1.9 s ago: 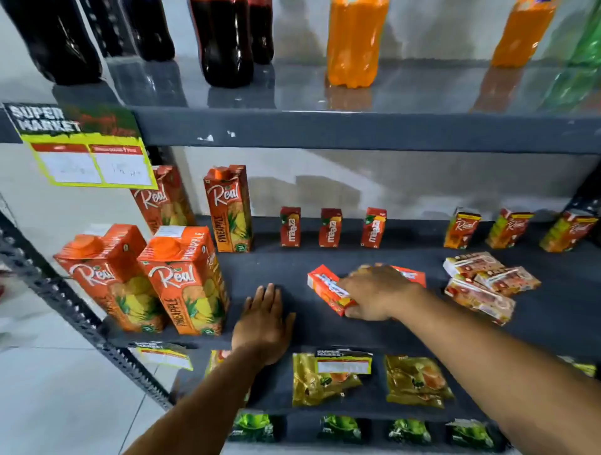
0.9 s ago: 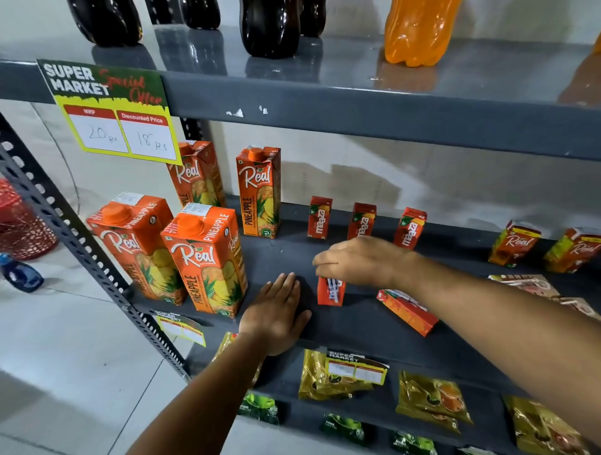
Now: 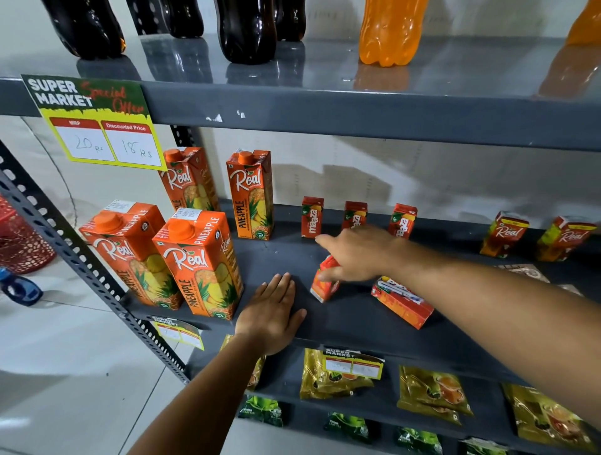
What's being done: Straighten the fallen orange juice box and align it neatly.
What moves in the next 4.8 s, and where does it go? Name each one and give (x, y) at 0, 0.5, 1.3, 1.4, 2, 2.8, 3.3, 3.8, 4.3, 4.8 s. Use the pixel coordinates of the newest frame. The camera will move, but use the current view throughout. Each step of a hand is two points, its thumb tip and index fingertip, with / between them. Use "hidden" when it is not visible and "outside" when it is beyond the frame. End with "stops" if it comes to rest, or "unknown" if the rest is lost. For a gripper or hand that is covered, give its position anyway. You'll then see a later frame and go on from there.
small red Maaza juice box: (403, 302) (403, 302) (402, 300) (403, 300) (383, 273) (381, 278) stops
small red Maaza juice box: (438, 290) (438, 290) (438, 290) (438, 290) (438, 290) (438, 290) (428, 287) (423, 285) (442, 277) (446, 284)
right hand: (319, 274)/(329, 252) (308, 251)/(339, 255) (396, 300)/(402, 277) (392, 301)/(404, 281) (368, 278)/(390, 272) (378, 280)/(386, 243) (386, 276)/(368, 249) (420, 295)/(422, 257) (416, 287)/(445, 274) (423, 259)/(452, 247)

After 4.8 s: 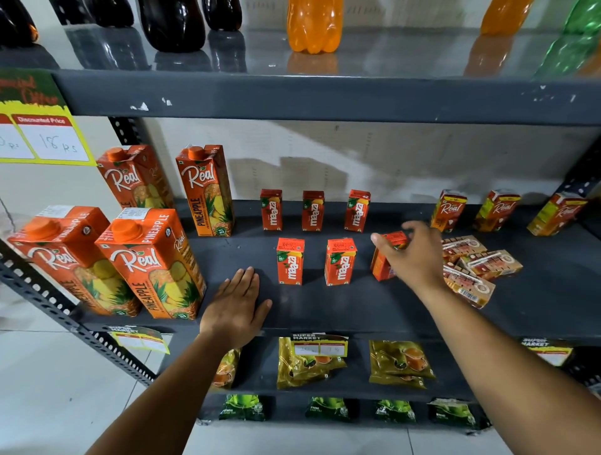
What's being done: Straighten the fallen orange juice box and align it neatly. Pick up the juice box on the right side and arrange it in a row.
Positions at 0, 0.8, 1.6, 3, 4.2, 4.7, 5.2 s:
small red Maaza juice box: (290, 261) (290, 261) (290, 261) (310, 286) (307, 294) stops
small red Maaza juice box: (339, 261) (339, 261) (339, 261) (337, 287) (335, 294) stops
small red Maaza juice box: (387, 256) (381, 257) (381, 256) (364, 286) (363, 295) stops
small orange Real juice box: (467, 284) (467, 284) (467, 284) (467, 284) (456, 285) (449, 262) (448, 263)
left hand: (266, 298)/(254, 269) (267, 298)/(254, 269) (267, 232)/(278, 240) (306, 260)/(312, 268) (262, 290)/(251, 279) stops
right hand: (376, 239)/(401, 226) (391, 251)/(371, 231) (389, 219)/(379, 230) (363, 257)/(357, 271) (453, 298)/(464, 276) (418, 278)/(459, 267) (430, 253)/(450, 236)

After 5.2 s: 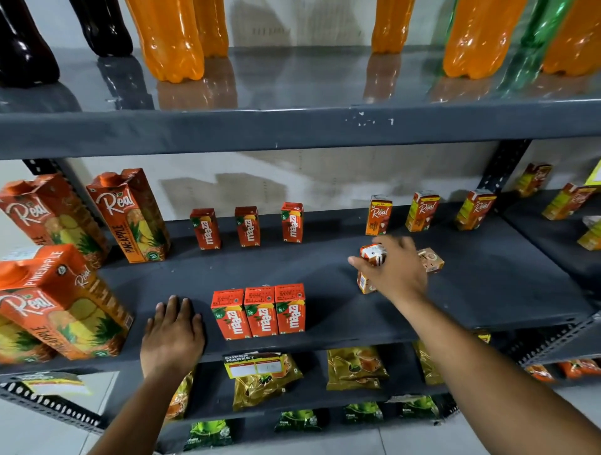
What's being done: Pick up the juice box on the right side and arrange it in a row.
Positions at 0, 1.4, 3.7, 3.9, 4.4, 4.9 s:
small orange Real juice box: (427, 261) (419, 278) (416, 254) stops
small orange Real juice box: (390, 249) (390, 249) (388, 250) (388, 250) (442, 246) (460, 257)
left hand: (195, 316)/(186, 305) (373, 308)/(352, 289) (372, 307)/(348, 287) stops
right hand: (356, 259)/(374, 240) (418, 286)/(408, 263) (415, 238)/(413, 239) (412, 243)/(406, 242) (452, 263)/(441, 243) (458, 269)/(463, 257)

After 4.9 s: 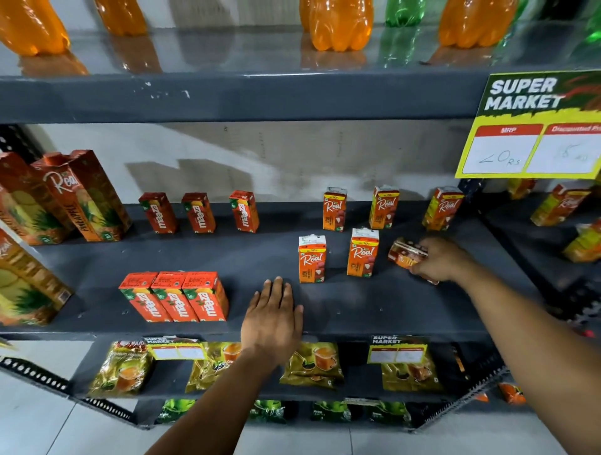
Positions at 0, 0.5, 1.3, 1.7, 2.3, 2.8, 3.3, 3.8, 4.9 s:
small orange Real juice box: (312, 259) (312, 259) (312, 259) (312, 259) (333, 250) (358, 274) (382, 295) (377, 293) (380, 297)
small orange Real juice box: (362, 252) (362, 252) (362, 252) (362, 252) (361, 254) (387, 277) (412, 296) (409, 296) (414, 299)
small orange Real juice box: (412, 259) (427, 241) (429, 249) (431, 249) (387, 252) (417, 274) (448, 296) (442, 296) (448, 299)
left hand: (298, 304)/(285, 281) (297, 303)/(285, 280) (297, 303)/(284, 280) (298, 279)/(277, 264) (337, 234)/(333, 235) (363, 255)/(355, 253) (411, 297)/(377, 277) (397, 322)/(375, 288) (402, 329)/(378, 287)
right hand: (409, 271)/(418, 259) (403, 255)/(438, 244) (437, 248)/(421, 219) (437, 216)/(434, 212) (383, 226)/(387, 232) (412, 248)/(408, 250) (449, 269)/(436, 266) (458, 271)/(436, 283) (463, 274)/(446, 288)

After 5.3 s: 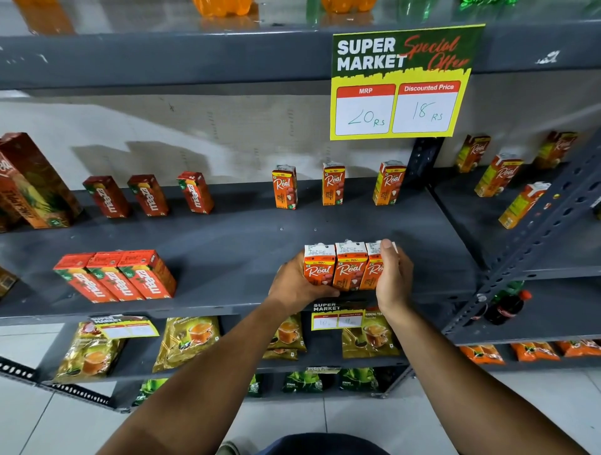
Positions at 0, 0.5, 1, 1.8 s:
left hand: (339, 294)/(320, 259) (300, 247)/(304, 241) (295, 246)/(313, 251) (223, 309)/(244, 285)
right hand: (384, 241)/(370, 253) (407, 239)/(381, 237) (403, 237)/(369, 237) (365, 307)/(348, 317)

